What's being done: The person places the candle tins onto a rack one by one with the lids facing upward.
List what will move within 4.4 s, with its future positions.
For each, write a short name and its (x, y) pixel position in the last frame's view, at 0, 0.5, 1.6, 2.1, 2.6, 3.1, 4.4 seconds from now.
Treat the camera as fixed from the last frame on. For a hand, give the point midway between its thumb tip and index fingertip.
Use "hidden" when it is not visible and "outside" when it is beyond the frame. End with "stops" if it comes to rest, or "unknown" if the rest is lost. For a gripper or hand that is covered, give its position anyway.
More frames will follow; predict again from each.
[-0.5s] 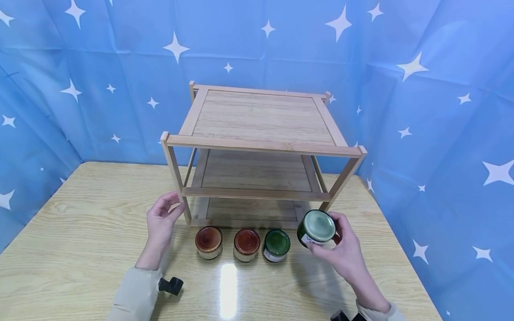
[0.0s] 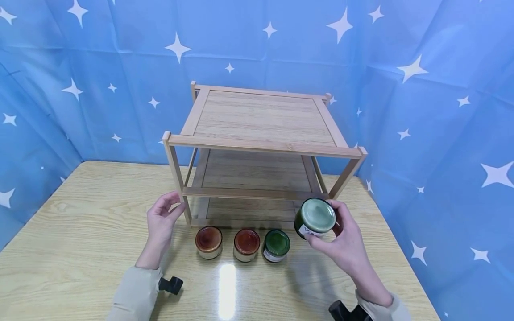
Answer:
green candle jar with pale green base: (315, 219) (311, 202) (277, 132) (257, 111) (246, 103) (238, 101) (223, 108)
right hand: (320, 220) (316, 203) (281, 132) (261, 109) (254, 103) (247, 98) (229, 103)

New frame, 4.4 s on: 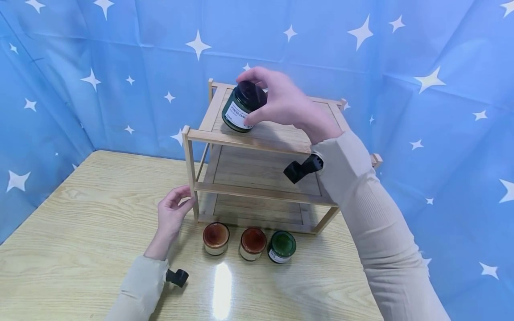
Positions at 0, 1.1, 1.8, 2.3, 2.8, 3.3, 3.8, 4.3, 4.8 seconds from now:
green candle jar with pale green base: (243, 106) (236, 110) (232, 111) stops
right hand: (249, 102) (239, 104) (240, 105) (263, 106) (301, 130) (314, 157) (317, 175) (319, 192) (315, 205)

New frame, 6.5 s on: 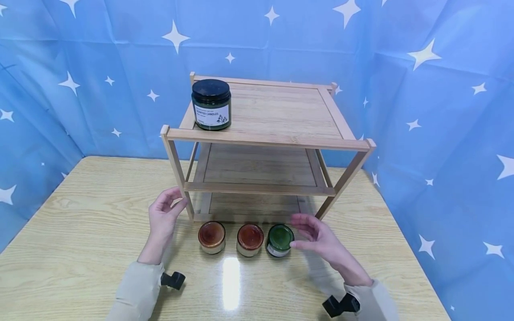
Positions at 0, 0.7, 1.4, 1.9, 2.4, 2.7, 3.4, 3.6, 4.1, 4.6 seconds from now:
green candle jar with dark green base: (279, 240) (279, 240) (280, 240) (280, 239) (286, 237) (288, 236) (292, 228) (293, 225) (296, 214) (293, 207)
right hand: (298, 230) (291, 244) (286, 244) (287, 243) (292, 241) (294, 239) (298, 230) (298, 227) (302, 217) (300, 209)

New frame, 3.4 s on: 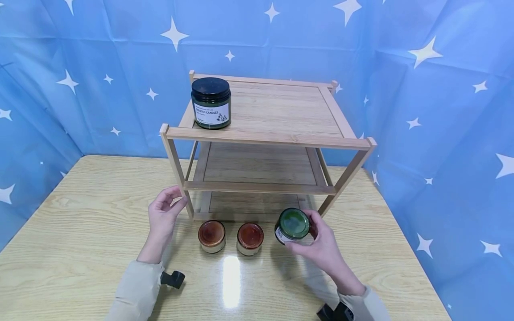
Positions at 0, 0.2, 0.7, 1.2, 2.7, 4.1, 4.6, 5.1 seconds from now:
green candle jar with dark green base: (292, 227) (293, 224) (297, 214) (295, 206) (291, 166) (284, 100) (277, 94) (275, 94)
right hand: (298, 229) (299, 226) (302, 216) (300, 208) (294, 168) (289, 100) (283, 93) (283, 94)

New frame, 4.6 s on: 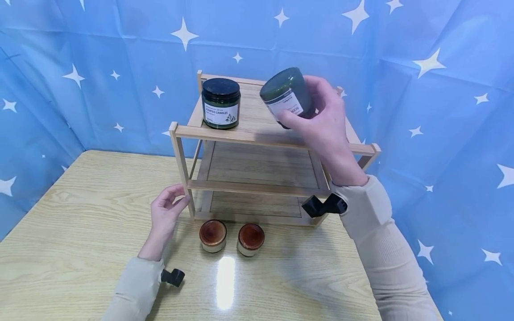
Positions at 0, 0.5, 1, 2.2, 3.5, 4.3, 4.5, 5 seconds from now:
green candle jar with dark green base: (287, 97) (285, 97) (285, 95) (273, 105) (260, 107) stops
right hand: (292, 96) (292, 98) (294, 95) (274, 92) (262, 95) (284, 104) (288, 110) (296, 128)

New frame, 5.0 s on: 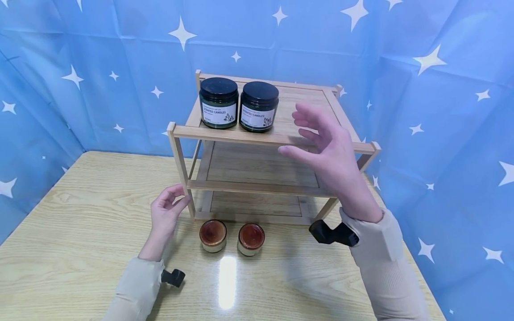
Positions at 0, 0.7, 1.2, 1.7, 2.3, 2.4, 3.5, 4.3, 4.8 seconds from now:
right hand: (294, 127) (300, 162) (295, 184) (283, 203) (273, 222) (271, 225) (260, 240) (257, 241) (262, 237)

